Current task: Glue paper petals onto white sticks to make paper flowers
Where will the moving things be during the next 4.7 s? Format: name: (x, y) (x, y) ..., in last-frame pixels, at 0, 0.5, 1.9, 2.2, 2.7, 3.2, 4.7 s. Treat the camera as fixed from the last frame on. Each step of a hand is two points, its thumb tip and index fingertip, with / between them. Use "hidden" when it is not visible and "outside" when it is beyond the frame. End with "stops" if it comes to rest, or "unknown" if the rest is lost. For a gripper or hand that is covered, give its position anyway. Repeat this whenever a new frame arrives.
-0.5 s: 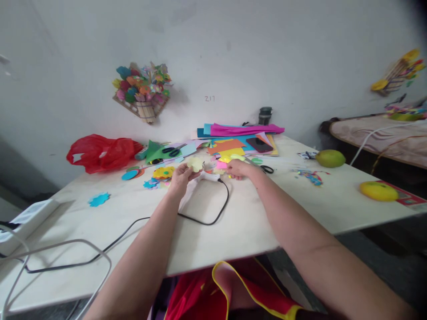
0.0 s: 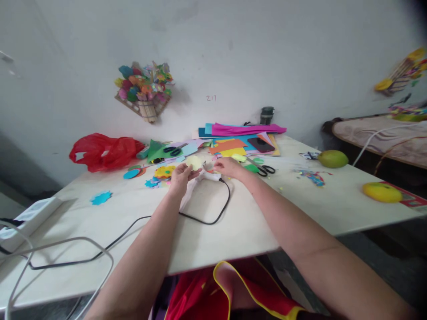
pale yellow paper flower: (194, 163) (191, 163) (204, 166) (203, 165) (201, 165) (193, 163) (191, 164)
white hot glue gun: (209, 175) (202, 174) (216, 149) (216, 149) (216, 150) hidden (216, 155)
left hand: (194, 165)/(192, 167) (192, 164)/(189, 166) (203, 171)/(201, 164) (200, 170)/(199, 161) (199, 167)/(195, 168) (195, 167)/(190, 168) (195, 167)/(189, 170)
right hand: (214, 168)/(216, 169) (210, 178)/(208, 169) (211, 159)/(212, 159) (210, 163)/(211, 159) (209, 163)/(210, 159) unknown

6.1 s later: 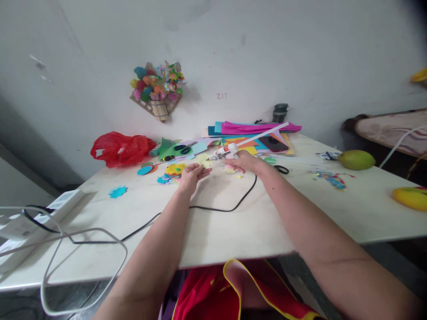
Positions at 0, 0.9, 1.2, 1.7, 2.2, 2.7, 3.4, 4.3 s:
pale yellow paper flower: (202, 161) (203, 161) (202, 161) (203, 161) (202, 159) (190, 154) (200, 157) (205, 160)
white hot glue gun: (228, 153) (228, 152) (228, 152) (229, 152) (232, 147) (220, 161) (209, 172) (218, 175)
left hand: (205, 165)/(201, 167) (205, 165)/(200, 167) (205, 165)/(200, 167) (204, 166)/(200, 167) (202, 165)/(198, 166) (190, 158)/(188, 162) (198, 161)/(196, 163) (203, 164)/(200, 166)
right hand: (223, 161)/(230, 165) (221, 162)/(231, 166) (223, 161)/(231, 165) (224, 161)/(232, 166) (226, 155)/(233, 163) (225, 168)/(221, 159) (218, 169)/(217, 168) (240, 178)/(242, 179)

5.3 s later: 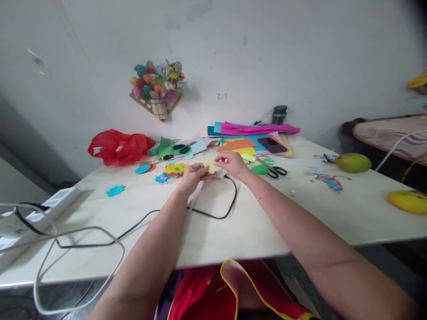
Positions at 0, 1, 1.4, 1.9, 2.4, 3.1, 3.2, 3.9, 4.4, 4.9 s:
right hand: (216, 163)/(214, 162) (215, 162)/(214, 164) (214, 161)/(217, 165) (212, 164)/(221, 168) (214, 158)/(217, 166) (213, 160)/(217, 167) (215, 156)/(216, 165) (213, 165)/(217, 167) (213, 163)/(219, 166) (213, 164)/(221, 168)

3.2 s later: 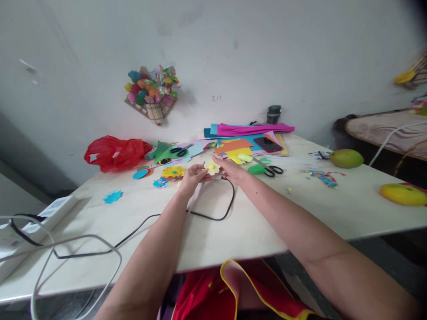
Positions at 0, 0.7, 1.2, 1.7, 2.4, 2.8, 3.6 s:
pale yellow paper flower: (212, 167) (213, 167) (212, 167) (212, 168) (200, 161) (208, 162) (210, 168)
small yellow flower center: (212, 166) (212, 166) (211, 167) (207, 164) (200, 161) (208, 162) (209, 168)
left hand: (210, 170)/(205, 168) (210, 170)/(206, 170) (210, 170)/(206, 171) (209, 169)/(206, 172) (198, 165)/(196, 167) (205, 168)/(203, 169) (207, 167)/(206, 171)
right hand: (211, 158)/(213, 167) (209, 167)/(214, 169) (210, 165)/(216, 168) (210, 166)/(218, 169) (215, 156)/(213, 163) (212, 157)/(213, 165) (209, 162)/(217, 169)

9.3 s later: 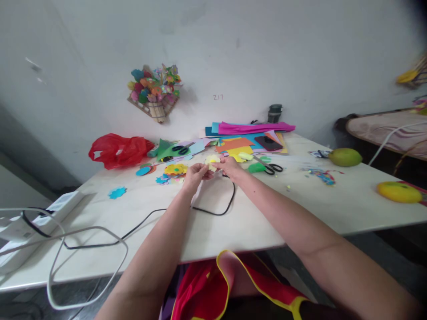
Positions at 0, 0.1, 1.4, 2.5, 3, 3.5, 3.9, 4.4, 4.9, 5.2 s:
pale yellow paper flower: (213, 163) (213, 162) (198, 157) (161, 170) (173, 165) (175, 167) stops
small yellow flower center: (211, 161) (212, 161) (198, 156) hidden hidden hidden hidden hidden hidden hidden
left hand: (211, 165)/(209, 169) (211, 165)/(209, 170) (196, 159)/(194, 162) (166, 168)/(165, 170) (174, 161)/(174, 160) (195, 165)/(195, 164) (198, 167)/(198, 166) (203, 168)/(203, 167) (208, 169)/(208, 169) (209, 170)/(209, 171)
right hand: (210, 163)/(215, 167) (210, 163)/(214, 167) (214, 161)/(214, 165) (226, 152)/(227, 156) (232, 156)/(233, 160) (231, 169)/(230, 168) (232, 169)/(229, 169) (246, 156)/(243, 156) (249, 157)/(250, 164) (259, 154)/(257, 153)

